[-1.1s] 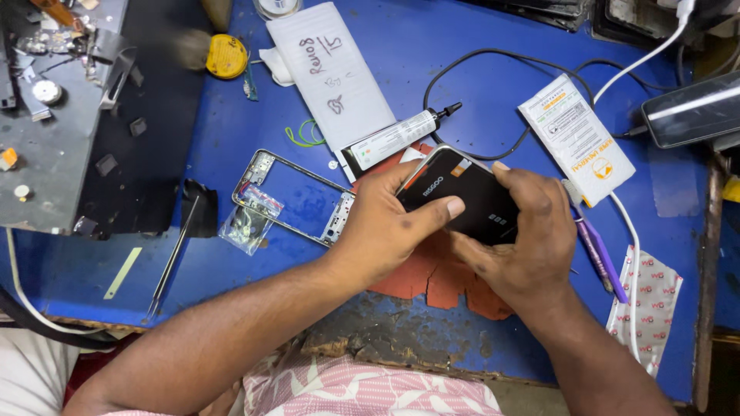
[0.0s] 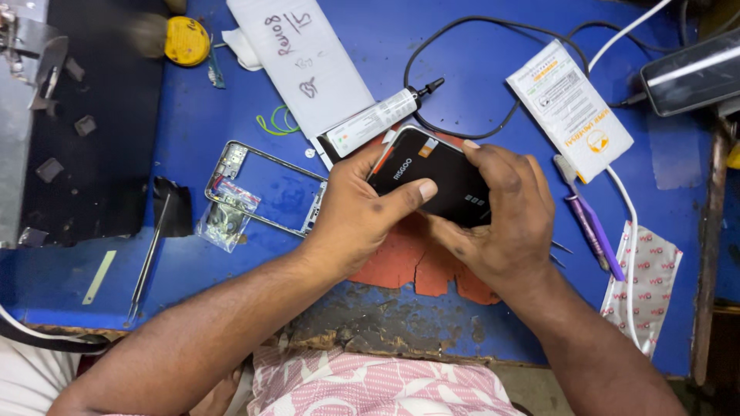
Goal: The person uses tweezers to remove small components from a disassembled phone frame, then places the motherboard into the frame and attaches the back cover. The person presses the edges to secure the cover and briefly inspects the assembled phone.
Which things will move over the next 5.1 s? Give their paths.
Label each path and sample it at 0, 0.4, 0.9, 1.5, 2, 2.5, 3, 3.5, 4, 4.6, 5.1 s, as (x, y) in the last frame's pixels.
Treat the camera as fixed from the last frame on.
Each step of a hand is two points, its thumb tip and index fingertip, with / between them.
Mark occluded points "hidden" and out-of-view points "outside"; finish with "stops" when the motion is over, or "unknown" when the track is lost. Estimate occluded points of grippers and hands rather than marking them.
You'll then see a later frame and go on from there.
black Oppo smartphone: (439, 180) (442, 179) (443, 178) (440, 177) (439, 178) (439, 177) (440, 161) (421, 140) (423, 159) stops
left hand: (430, 185)/(430, 160) (436, 187)/(435, 158) (435, 186)/(436, 154) (432, 186)/(432, 156) (432, 186)/(432, 154) (432, 185)/(432, 155) (420, 172)/(420, 141) (392, 131)/(396, 102) (402, 145)/(409, 110) (401, 141)/(407, 108) (402, 145)/(410, 116)
right hand: (432, 211)/(472, 146) (438, 209)/(477, 149) (437, 209)/(478, 148) (438, 213)/(473, 151) (436, 210)/(473, 150) (437, 208)/(471, 150) (448, 209)/(483, 135) (456, 184)/(451, 170) (435, 203)/(433, 176) (435, 204)/(435, 180) (435, 208)/(436, 186)

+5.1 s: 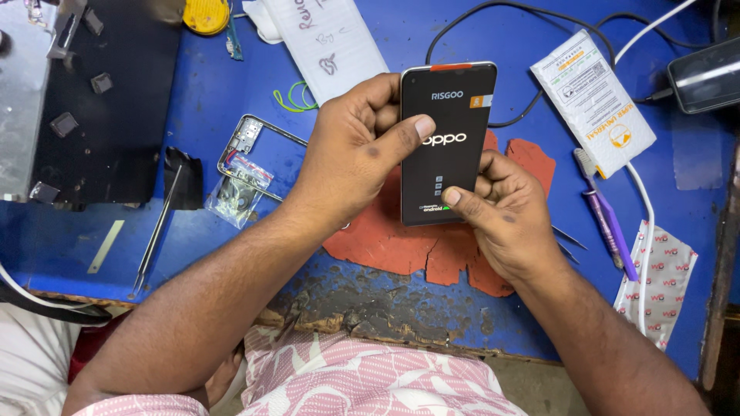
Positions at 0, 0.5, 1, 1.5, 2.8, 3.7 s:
black Oppo smartphone: (445, 143) (442, 146) (446, 142) (439, 147) (448, 133) (418, 134)
left hand: (426, 123)/(434, 95) (423, 124)/(431, 98) (428, 125)/(435, 92) (426, 119)/(433, 96) (433, 134)/(421, 82) (452, 151)/(471, 107)
right hand: (452, 192)/(454, 170) (450, 191)/(450, 169) (451, 189)/(451, 166) (448, 197)/(446, 170) (471, 170)/(479, 140) (485, 171)/(469, 168)

